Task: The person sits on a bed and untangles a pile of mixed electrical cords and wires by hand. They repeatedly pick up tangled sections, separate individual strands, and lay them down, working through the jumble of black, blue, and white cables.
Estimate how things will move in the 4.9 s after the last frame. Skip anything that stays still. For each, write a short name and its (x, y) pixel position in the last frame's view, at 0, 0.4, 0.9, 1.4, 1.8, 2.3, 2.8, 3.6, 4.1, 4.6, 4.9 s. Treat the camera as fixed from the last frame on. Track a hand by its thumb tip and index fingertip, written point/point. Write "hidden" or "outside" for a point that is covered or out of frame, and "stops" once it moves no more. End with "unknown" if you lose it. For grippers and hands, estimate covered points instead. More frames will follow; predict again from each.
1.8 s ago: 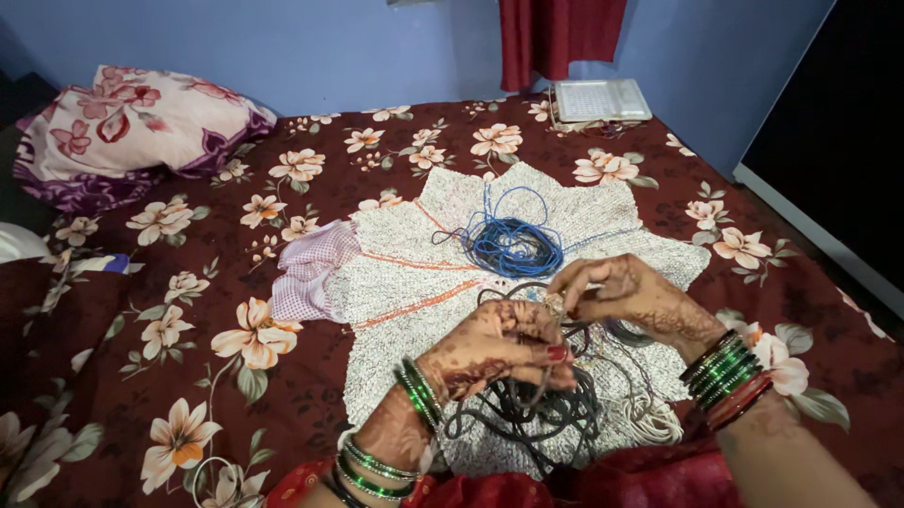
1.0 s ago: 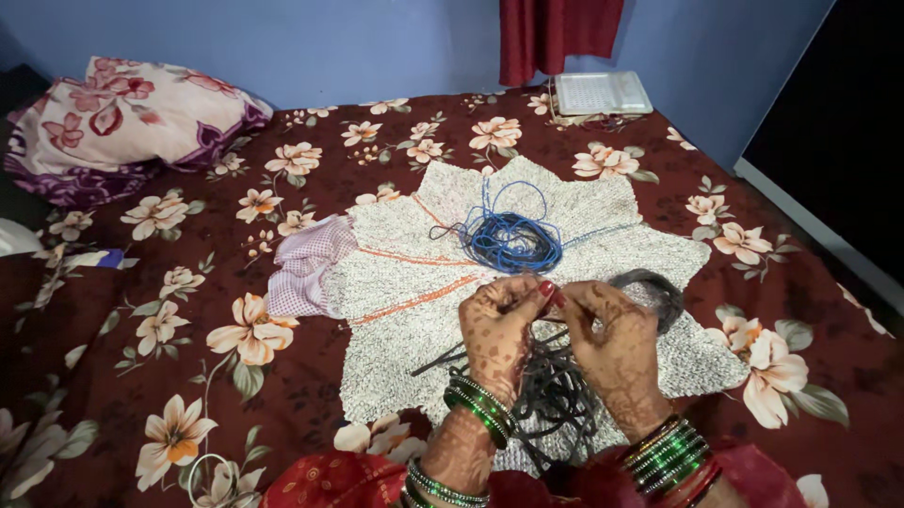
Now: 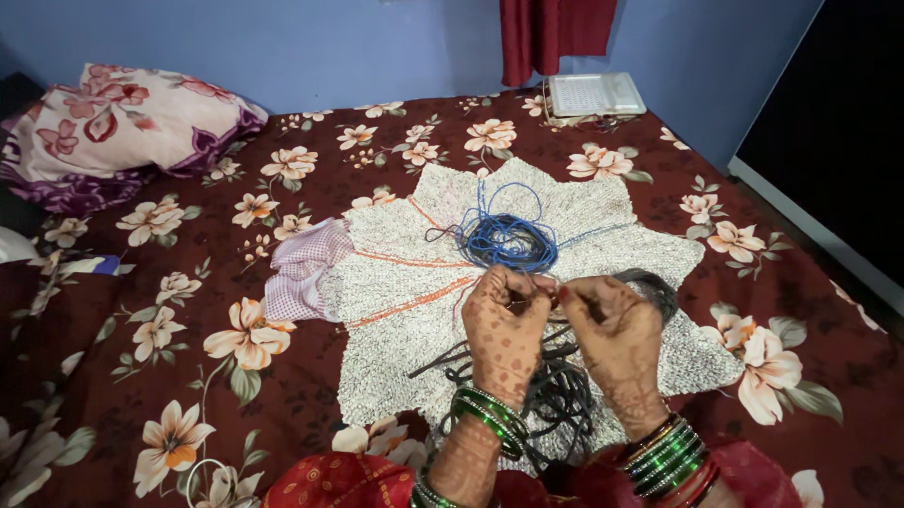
thin red and blue wire: (557, 291) (564, 279) (568, 292) (560, 280) (559, 294) (555, 287) (545, 294) (522, 292) (531, 283) (557, 266) (534, 274)
left hand: (543, 292)/(530, 295) (540, 283)/(532, 277) (566, 294)/(560, 292) (551, 291)/(548, 283) (550, 301)/(541, 297) (538, 284)/(552, 277) (538, 296)/(545, 309) (484, 273)/(489, 297) (480, 267)/(480, 268) (516, 262)/(514, 270) (446, 226)/(448, 233)
right hand: (566, 298)/(564, 294) (571, 302)/(568, 291) (563, 319)/(565, 301) (562, 313)/(573, 289) (566, 313)/(563, 297) (557, 295)/(559, 287) (548, 293)/(548, 293) (567, 297)/(553, 290) (571, 276)/(569, 285) (600, 259)/(596, 264) (631, 258)/(631, 271)

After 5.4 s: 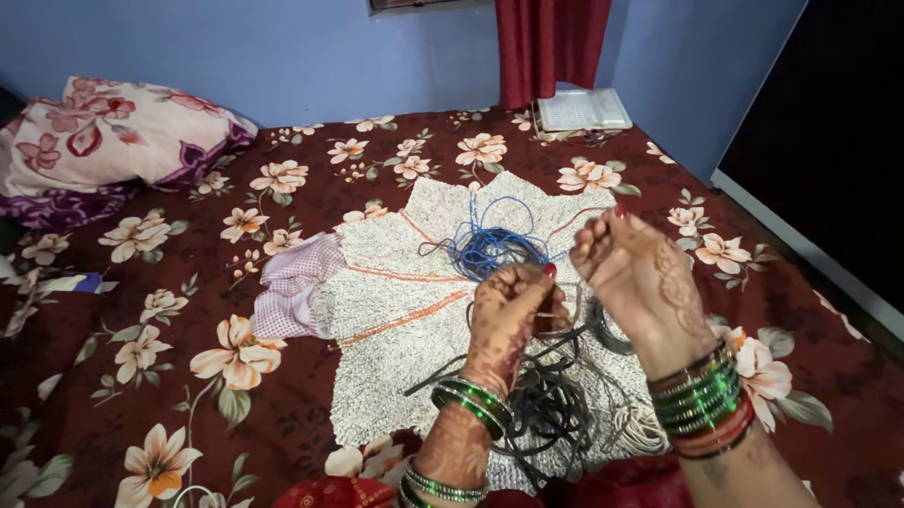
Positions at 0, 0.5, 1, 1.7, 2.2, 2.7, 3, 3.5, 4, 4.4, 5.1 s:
tangled black cable: (542, 404) (542, 404) (542, 404) (542, 404) (542, 404) (552, 416) (557, 419) (559, 419) (551, 409) stops
thin red and blue wire: (568, 243) (588, 250) (568, 253) (549, 276) (563, 270) (555, 239) (558, 240) (573, 243) (558, 247) (563, 242) (567, 250)
left hand: (544, 273)/(543, 272) (571, 273)/(573, 271) (532, 277)/(534, 271) (542, 295)/(539, 287) (547, 282)/(557, 277) (555, 242)/(556, 236) (557, 249)/(556, 252) (570, 249)/(559, 252) (534, 246)/(542, 256) (555, 249)/(555, 253) (542, 257)/(540, 259)
right hand: (620, 212)/(620, 224) (605, 179)/(575, 178) (569, 261)/(563, 255) (551, 281)/(551, 286) (564, 263)/(557, 252) (571, 262)/(572, 252) (575, 266)/(572, 254) (597, 252)/(590, 243) (592, 268)/(586, 256) (566, 286)/(560, 268) (586, 271)/(585, 263)

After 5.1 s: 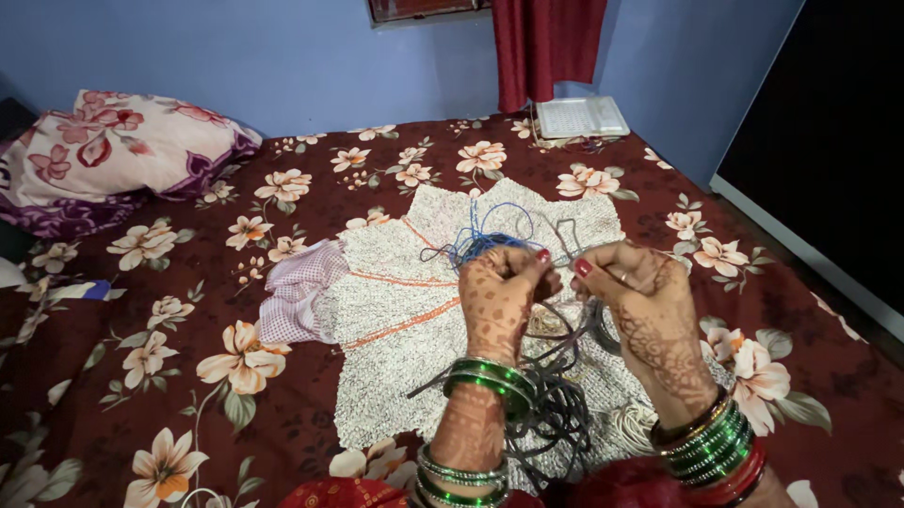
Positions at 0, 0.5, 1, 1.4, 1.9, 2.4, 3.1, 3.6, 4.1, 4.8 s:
thin red and blue wire: (565, 251) (563, 247) (563, 251) (564, 248) (561, 249) (577, 251) (567, 235) (560, 236) (557, 283) (573, 258)
left hand: (541, 259)/(538, 261) (548, 264)/(550, 267) (543, 270)/(542, 271) (539, 268)/(543, 274) (534, 269)/(534, 273) (535, 262)/(541, 259) (524, 254)/(527, 259) (503, 249)/(509, 250) (493, 253)/(491, 254) (516, 268)/(516, 253)
right hand: (583, 271)/(582, 264) (562, 292)/(562, 277) (564, 289)/(560, 279) (555, 300)/(549, 284) (585, 281)/(586, 260) (555, 297)/(547, 275) (563, 263)/(560, 260) (568, 266)/(559, 266) (611, 242)/(593, 250) (585, 261)/(569, 269)

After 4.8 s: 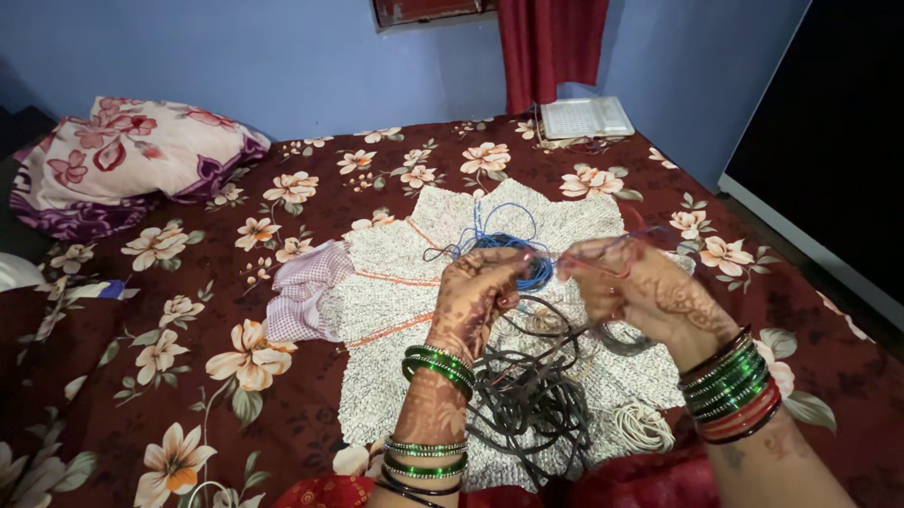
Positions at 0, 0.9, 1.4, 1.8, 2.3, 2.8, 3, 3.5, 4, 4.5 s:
thin red and blue wire: (572, 257) (560, 266) (569, 256) (568, 263) (554, 260) (556, 242) (567, 228) (582, 232) (578, 219) (557, 221)
left hand: (516, 267)/(516, 252) (500, 273)/(493, 278) (510, 281)/(512, 278) (482, 286)/(483, 289) (488, 262)/(498, 266) (537, 270)/(538, 275) (553, 258)/(551, 263) (561, 220)/(556, 218) (550, 236)/(561, 222) (551, 231)/(551, 224)
right hand: (583, 259)/(569, 267) (636, 253)/(619, 263) (639, 225)/(633, 250) (659, 235)/(657, 254) (602, 275)/(605, 277) (566, 255)/(560, 232) (572, 224)/(570, 220) (561, 249)/(559, 250) (589, 215)/(600, 235) (587, 225)/(571, 243)

